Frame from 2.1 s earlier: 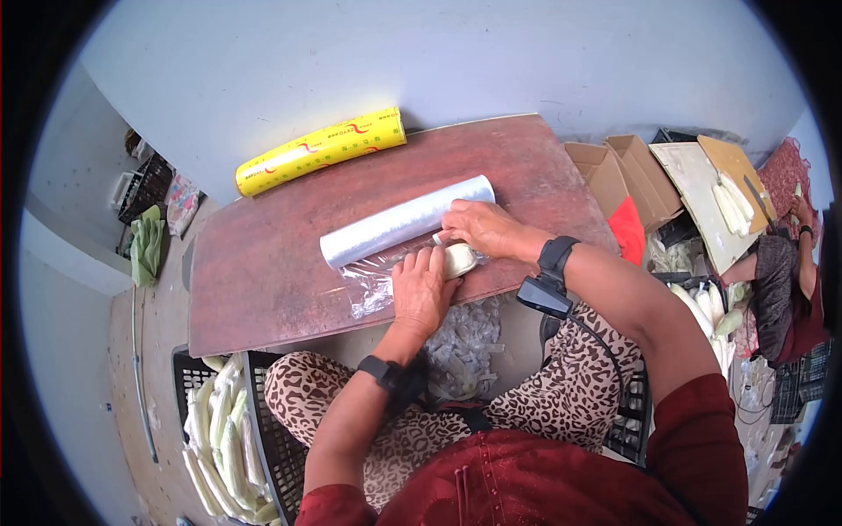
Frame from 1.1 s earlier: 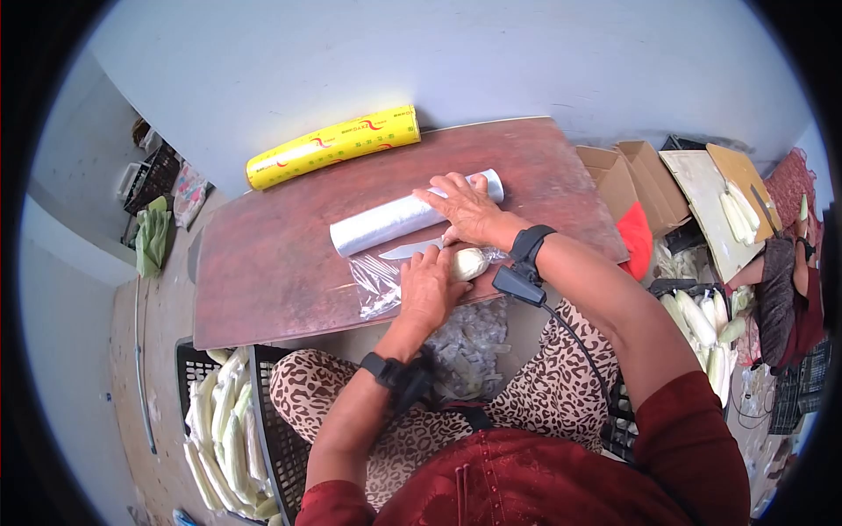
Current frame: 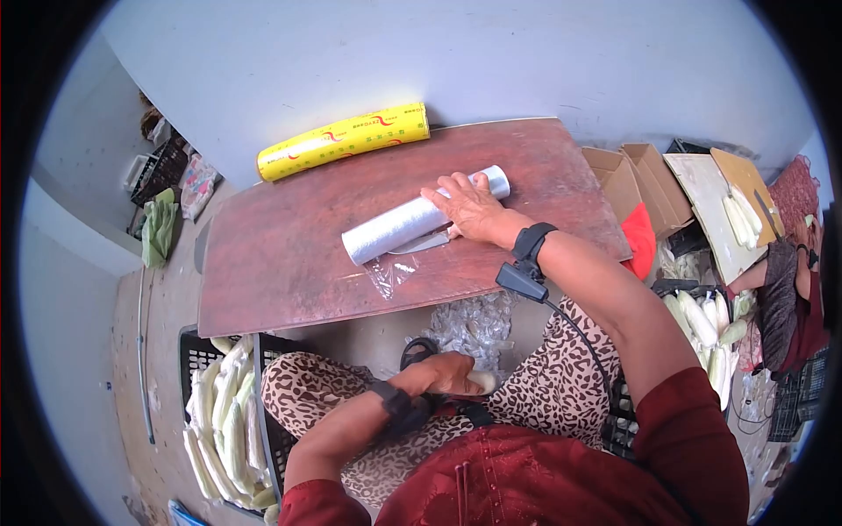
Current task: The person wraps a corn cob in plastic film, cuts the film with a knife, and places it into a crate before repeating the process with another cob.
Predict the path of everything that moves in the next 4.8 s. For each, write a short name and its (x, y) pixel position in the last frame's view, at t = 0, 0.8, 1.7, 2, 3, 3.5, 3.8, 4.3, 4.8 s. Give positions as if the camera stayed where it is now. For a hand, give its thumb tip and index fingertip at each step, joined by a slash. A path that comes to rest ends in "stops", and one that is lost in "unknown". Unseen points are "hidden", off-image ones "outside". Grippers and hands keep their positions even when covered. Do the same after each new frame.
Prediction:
corn cob wrapped in plastic film: (471, 383) (449, 307) (474, 297) (462, 302) (469, 318) (480, 318) (480, 316) (487, 307) (504, 315)
left hand: (479, 393)/(464, 376) (449, 288)/(473, 289) (489, 284)/(496, 274) (475, 286)/(486, 274) (475, 298)/(495, 296) (483, 287)/(498, 286) (498, 319)/(499, 294) (505, 315)/(507, 279) (518, 324)/(525, 277)
right hand: (453, 232)/(425, 193) (499, 194)/(486, 193) (522, 206)/(520, 208) (540, 205)/(531, 197) (533, 294)/(500, 250) (528, 288)/(521, 280) (528, 278)/(521, 281) (516, 255)/(518, 254) (520, 267)/(508, 262)

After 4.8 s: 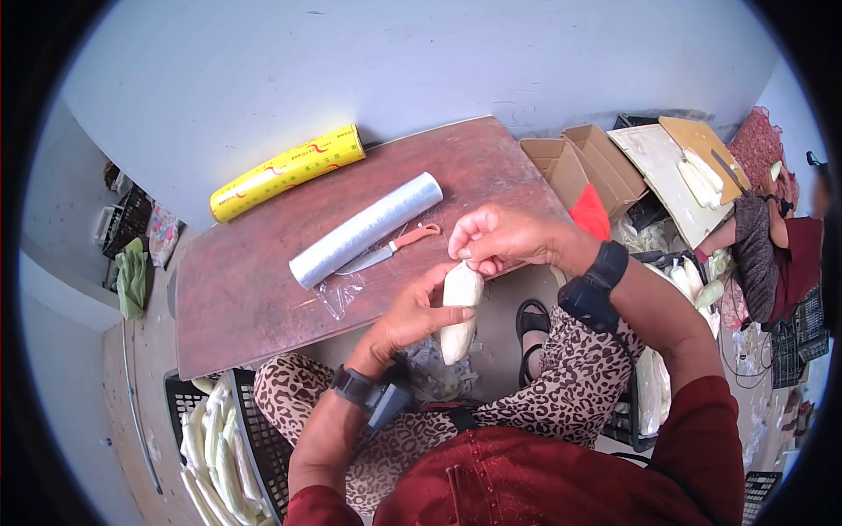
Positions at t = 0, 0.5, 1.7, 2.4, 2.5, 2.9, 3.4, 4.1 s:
corn cob wrapped in plastic film: (459, 310) (459, 324) (454, 322) (450, 291) (449, 285) (449, 276) (445, 283) (451, 294)
left hand: (474, 316)/(475, 269) (455, 328)/(476, 282) (437, 341)/(470, 292) (462, 310)/(457, 265) (462, 307)/(451, 267) (456, 297)/(453, 245) (457, 293)/(442, 242) (466, 303)/(452, 252)
right hand: (467, 260)/(455, 258) (462, 262)/(458, 270) (462, 268)/(459, 273) (463, 246)/(451, 242) (460, 248)/(450, 245) (458, 242)/(448, 236) (467, 232)/(451, 212) (461, 232)/(462, 230)

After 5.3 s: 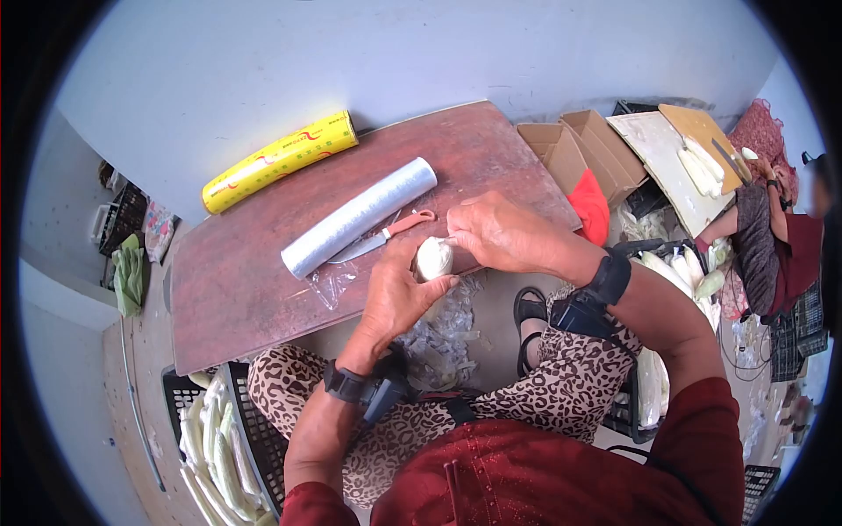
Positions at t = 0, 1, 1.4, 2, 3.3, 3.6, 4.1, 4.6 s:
corn cob wrapped in plastic film: (434, 262) (450, 278) (442, 276) (388, 238) (420, 308) (415, 306) (420, 312) (431, 301)
left hand: (451, 284)/(432, 242) (463, 299)/(444, 241) (456, 289)/(438, 239) (346, 226)/(362, 222) (442, 304)/(453, 285) (436, 296)/(445, 275) (451, 307)/(454, 281) (443, 297)/(449, 280)
right hand: (458, 237)/(463, 233) (453, 242)/(461, 241) (446, 231)/(451, 232) (425, 267)/(416, 201) (446, 282)/(419, 254) (461, 249)/(457, 240) (472, 242)/(471, 233) (466, 216)/(459, 209)

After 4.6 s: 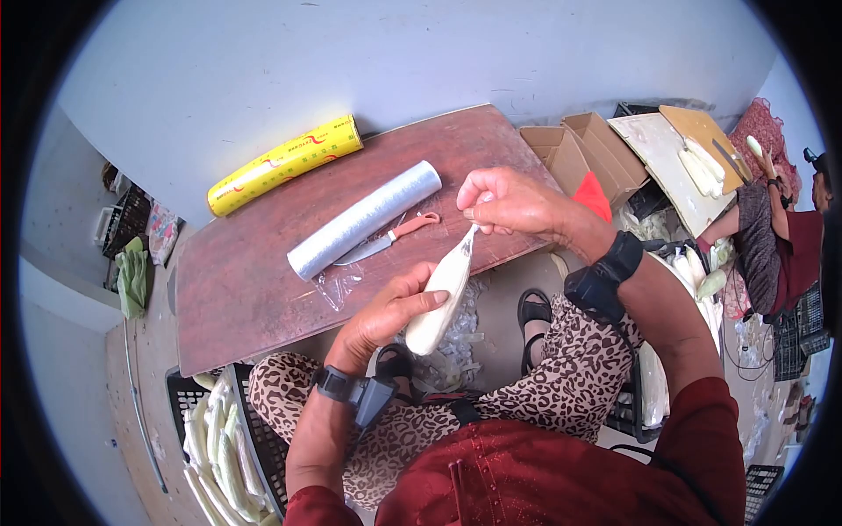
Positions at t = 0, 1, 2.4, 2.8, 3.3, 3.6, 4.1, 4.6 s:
left hand: (450, 295)/(455, 279) (429, 265)/(445, 268) (441, 273)/(449, 258) (448, 280)/(449, 260) (448, 279)/(451, 267) (434, 269)/(443, 257) (451, 288)/(450, 260) (427, 258)/(454, 268)
right hand: (471, 216)/(464, 210) (456, 192)/(455, 188) (452, 193)/(453, 188) (446, 199)/(445, 192) (448, 198)/(449, 192) (447, 194)/(450, 187) (445, 202)/(445, 196) (446, 200)/(450, 195)

